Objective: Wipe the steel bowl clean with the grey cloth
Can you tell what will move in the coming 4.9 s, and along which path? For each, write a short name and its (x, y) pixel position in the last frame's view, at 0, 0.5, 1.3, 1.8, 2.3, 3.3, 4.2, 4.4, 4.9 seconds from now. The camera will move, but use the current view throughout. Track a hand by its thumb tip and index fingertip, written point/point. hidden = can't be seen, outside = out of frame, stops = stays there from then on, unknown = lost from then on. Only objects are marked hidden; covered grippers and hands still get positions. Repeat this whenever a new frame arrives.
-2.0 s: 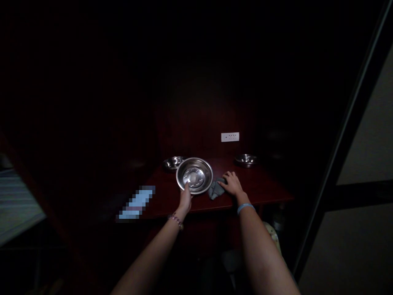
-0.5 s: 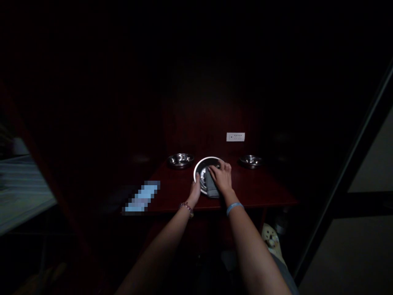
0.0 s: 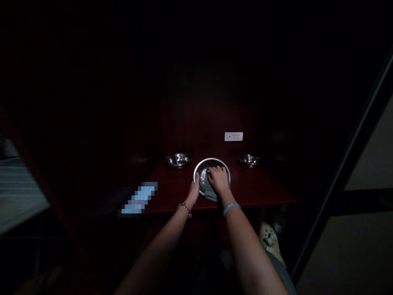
large steel bowl: (211, 178) (205, 173) (204, 173) (206, 173) (207, 174) stops
grey cloth: (211, 188) (208, 179) (211, 173) (212, 172) (214, 173) (218, 173) stops
left hand: (198, 174)/(204, 176) (193, 173)/(198, 173) stops
right hand: (209, 175)/(207, 172) (206, 182)/(202, 175) (210, 182)/(208, 176) (212, 180)/(211, 172) (214, 181)/(211, 174) (224, 176)/(218, 169) (223, 175)/(217, 165) (222, 176)/(217, 164) (216, 178)/(221, 165)

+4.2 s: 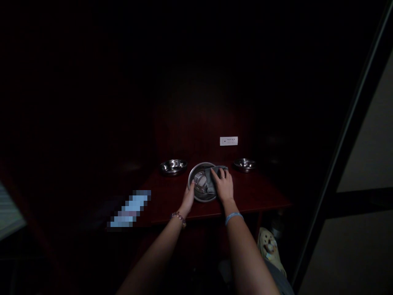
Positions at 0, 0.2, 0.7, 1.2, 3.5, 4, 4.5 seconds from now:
large steel bowl: (204, 182) (205, 182) (205, 181) (206, 181) (208, 172) (205, 178) (204, 181)
left hand: (194, 180)/(196, 178) (194, 180)/(196, 178) (195, 180)/(195, 177) (196, 181)/(196, 177) (210, 190)/(210, 184) (195, 181)/(199, 180) (190, 178)/(195, 177)

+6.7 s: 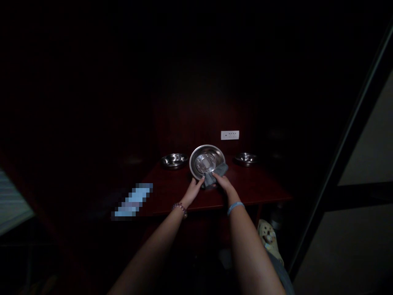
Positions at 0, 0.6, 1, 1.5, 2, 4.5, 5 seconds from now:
grey cloth: (214, 174) (216, 173) (216, 172) (216, 174) (214, 177) (211, 184) (212, 182)
left hand: (204, 178)/(203, 171) (194, 172)/(198, 172) (193, 172)/(196, 171) (201, 176)/(196, 170) (194, 175)/(196, 174) (189, 174)/(191, 173) (197, 174)/(197, 171)

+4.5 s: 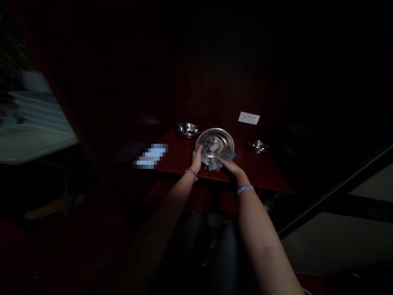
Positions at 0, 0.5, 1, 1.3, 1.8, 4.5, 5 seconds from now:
grey cloth: (220, 161) (221, 159) (221, 159) (221, 159) (223, 158) (228, 156) (228, 157)
left hand: (202, 146)/(203, 146) (210, 148)/(210, 146) (211, 151)/(210, 148) (210, 152)/(210, 149) (215, 152)/(214, 149) (217, 156)/(217, 151) (218, 157)/(218, 154)
right hand: (218, 159)/(216, 163) (221, 156)/(218, 156) (220, 157)/(217, 157) (220, 156)/(219, 154) (222, 156)/(220, 152) (226, 155)/(226, 155) (226, 155)/(226, 154)

